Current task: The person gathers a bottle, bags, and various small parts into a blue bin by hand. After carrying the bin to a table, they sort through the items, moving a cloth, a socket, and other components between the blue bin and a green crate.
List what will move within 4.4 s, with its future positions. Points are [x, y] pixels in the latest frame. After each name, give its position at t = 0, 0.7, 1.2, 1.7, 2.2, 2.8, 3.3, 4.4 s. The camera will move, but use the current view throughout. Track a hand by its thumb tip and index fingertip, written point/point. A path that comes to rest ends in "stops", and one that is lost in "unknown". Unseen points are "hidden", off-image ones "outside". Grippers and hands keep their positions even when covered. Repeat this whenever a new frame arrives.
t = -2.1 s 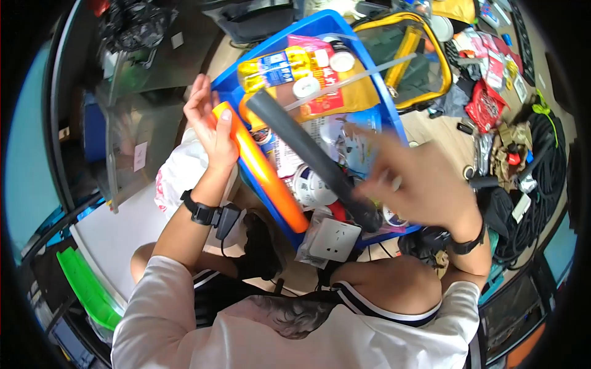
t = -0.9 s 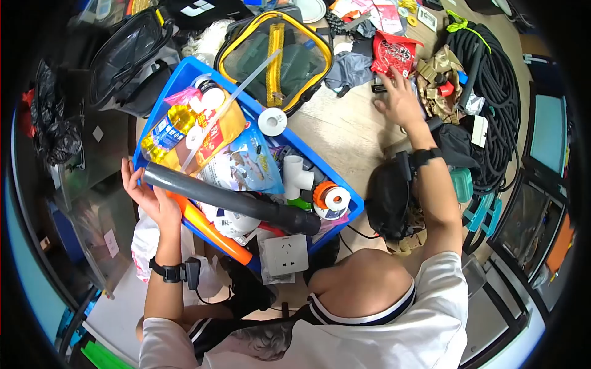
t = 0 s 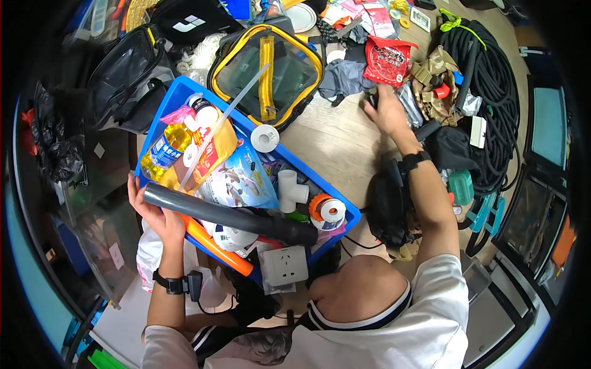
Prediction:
gray cloth: [345, 79] [341, 69] [362, 59] [404, 104] [167, 171] [180, 147] stops
black studded curved strap: hidden hidden hidden [334, 42] [79, 218] [88, 182] [129, 156] [156, 151]
small black bottle: [372, 99] hidden hidden hidden hidden hidden [226, 181] [226, 181]
left hand: [161, 190]/[141, 181] [166, 190]/[147, 182] [170, 190]/[145, 179] [168, 191]/[154, 185] [140, 212]/[123, 197] [152, 206]/[142, 178] [159, 203]/[151, 178] [166, 194]/[151, 178]
right hand: [365, 101]/[377, 90] [340, 77]/[352, 64] [369, 61]/[369, 45] [410, 104]/[419, 71] [189, 180]/[158, 177] [220, 193]/[156, 180] [324, 22]/outside [313, 48]/[323, 26]

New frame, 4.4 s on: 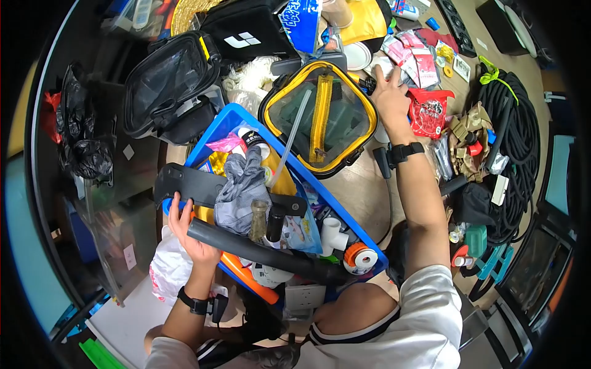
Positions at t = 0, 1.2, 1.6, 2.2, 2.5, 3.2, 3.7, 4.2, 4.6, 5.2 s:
black studded curved strap: [211, 187] [208, 188] [205, 186] [194, 179] [240, 152] stops
bunch of braided rope, packets and blue fitting: [377, 81] [387, 72] [422, 91] [320, 148] [221, 176] [209, 241] [198, 223] [211, 192] stops
bundle of gray mesh fabric: hidden hidden [384, 87] [384, 87] [384, 87] [384, 87] [384, 87] [384, 87] [385, 99] [419, 99]
left hand: [204, 220]/[190, 201] [210, 220]/[190, 200] [206, 219]/[190, 200] [202, 221]/[186, 203] [193, 225]/[174, 211] [173, 273]/[153, 225] [198, 268]/[180, 226] [231, 227]/[216, 203] stops
right hand: [364, 90]/[376, 69] [375, 88]/[394, 62] [423, 102]/[431, 84] [317, 226]/[319, 131] [244, 202]/[179, 164] [218, 278]/[201, 227] [242, 267]/[210, 220] [373, 103]/[377, 72] [375, 112]/[376, 96] [414, 107]/[426, 95]

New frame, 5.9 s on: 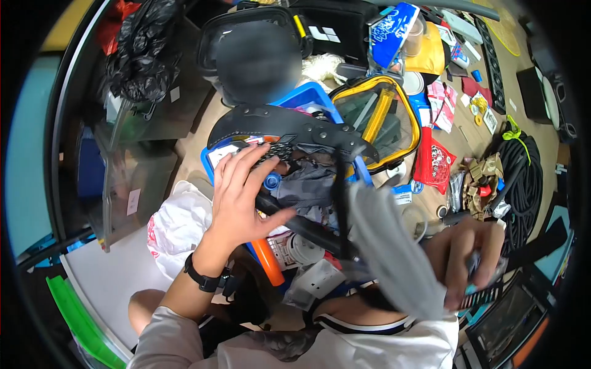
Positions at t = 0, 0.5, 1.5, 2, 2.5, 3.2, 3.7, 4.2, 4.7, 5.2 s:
bunch of braided rope, packets and blue fitting: [275, 154] [260, 154] stops
bundle of gray mesh fabric: [392, 249] [339, 214] [355, 221] [370, 218] [349, 225] [348, 214] [353, 219] [362, 250] [341, 197] [340, 225]
white spool with blue-white packet: [399, 189] [399, 189] [397, 179] [395, 181] [379, 208] [377, 243] [387, 206] [380, 305] [317, 265] [194, 161]
left hand: [290, 211]/[275, 164] [318, 290]/[342, 263] [323, 271]/[336, 259] [337, 276]/[359, 244] [332, 269]/[343, 253] [336, 273]/[347, 232] [331, 258]/[341, 229] [328, 278]/[332, 244] [329, 301]/[315, 250] [198, 162]/[184, 153]
right hand: [484, 296]/[484, 284] [338, 256]/[320, 237] [395, 192]/[396, 165] [392, 185]/[396, 170] [382, 187]/[381, 190] [372, 251]/[377, 231] [380, 199]/[379, 198] [377, 313]/[364, 296] [319, 283]/[324, 245] [392, 132]/[402, 119]

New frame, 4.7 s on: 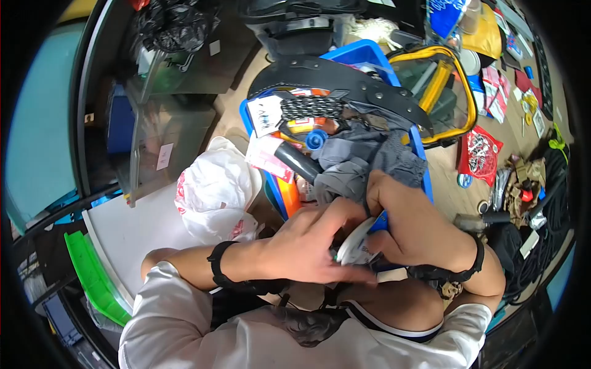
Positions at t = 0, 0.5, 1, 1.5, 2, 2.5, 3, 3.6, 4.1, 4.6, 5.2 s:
black studded curved strap: [340, 81] [340, 81] [340, 81] [340, 81] [340, 81] [340, 81] [340, 81] [340, 81] [383, 84] [372, 127] [333, 93]
bundle of gray mesh fabric: [392, 166] [387, 200] stops
white spool with blue-white packet: [360, 240] [232, 111] hidden hidden hidden hidden hidden hidden hidden hidden hidden
short gray pipe: [496, 218] [496, 218] [496, 218] [496, 218] [498, 213] [494, 213] [442, 142] [353, 122] [403, 36] [338, 67] [345, 65]
round blue tin: [464, 180] [464, 180] hidden hidden hidden hidden [461, 177] [377, 144] [424, 60] [397, 80] [368, 102]
small black and white tape roll: [483, 207] hidden hidden hidden hidden hidden hidden hidden [418, 88] hidden hidden
left hand: [364, 285]/[360, 221] [235, 113]/[221, 103] [262, 119]/[255, 98] [232, 104]/[245, 92] [227, 103]/[241, 91] [231, 101]/[241, 92] [241, 106]/[245, 90] [265, 112]/[251, 85] [346, 93]/[350, 54] [346, 147]/[346, 111] [317, 141]/[316, 116]
right hand: [357, 262]/[370, 218] [453, 103]/[464, 92] [461, 161]/[479, 150] [471, 190]/[488, 189] [476, 209]/[489, 203] [483, 217]/[487, 214] [437, 181]/[453, 172] [376, 148]/[381, 126] [395, 65]/[400, 64] [374, 79]/[374, 59] [367, 125]/[367, 81]

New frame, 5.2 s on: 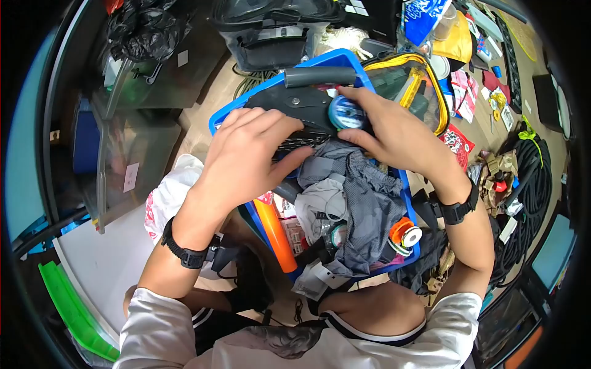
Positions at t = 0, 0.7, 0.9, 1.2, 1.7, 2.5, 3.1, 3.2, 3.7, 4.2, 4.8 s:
blue plastic bin: [319, 166] [319, 166] [319, 166] [319, 166] [319, 166] [319, 166] [319, 166] [319, 166] [319, 166] [316, 180] [311, 184]
black studded curved strap: [305, 104] [334, 112] [321, 108] [337, 114] [345, 121] [341, 130] [348, 123] [349, 122] [334, 123] stops
round blue tin: [346, 113] [321, 150] [326, 138] stops
metal bolt: [493, 124] [493, 124] [493, 124] [493, 124] [495, 121] [482, 117] [481, 135] [481, 140] [446, 243] [437, 265] [422, 294]
clear plastic tube case: [407, 209] [407, 209] [407, 209] [407, 209] [407, 209] [407, 209] [407, 209] [407, 209] hidden hidden [426, 275]
left hand: [297, 155]/[296, 129] [306, 152]/[309, 123] [325, 171]/[334, 143] [321, 147]/[330, 130] [316, 154]/[313, 120] [312, 149]/[305, 124] [314, 149]/[309, 123] [314, 149]/[309, 123] [211, 104]/[210, 87] [237, 100]/[241, 106] [220, 109]/[231, 114]
right hand: [347, 136]/[345, 90] [344, 175]/[345, 161] [386, 126]/[387, 107] [456, 122]/[469, 117] [481, 123]/[493, 122] [480, 119]/[486, 113] [481, 139]/[487, 126] [483, 144]/[486, 128] [431, 241]/[429, 240] [392, 246]/[394, 242] [425, 282]/[428, 268]

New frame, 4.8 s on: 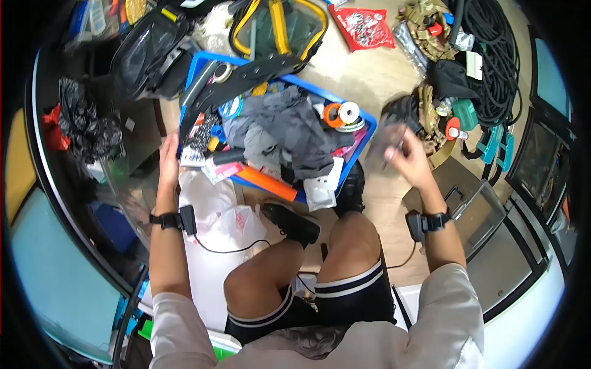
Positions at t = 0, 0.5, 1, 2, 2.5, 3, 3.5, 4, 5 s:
blue plastic bin: [270, 131] [269, 124] [271, 126] outside hidden outside outside outside hidden
clear plastic tube case: [386, 143] [344, 254] [293, 342] [293, 342] [293, 342] [293, 342] [293, 342] [293, 342] hidden
left hand: [172, 135]/[183, 131] [177, 144]/[183, 136] [175, 117]/[185, 118] outside unknown
right hand: [384, 150]/[384, 136] [256, 196]/[257, 172] [368, 144]/[355, 152] [501, 346]/[484, 341] outside outside outside outside unknown

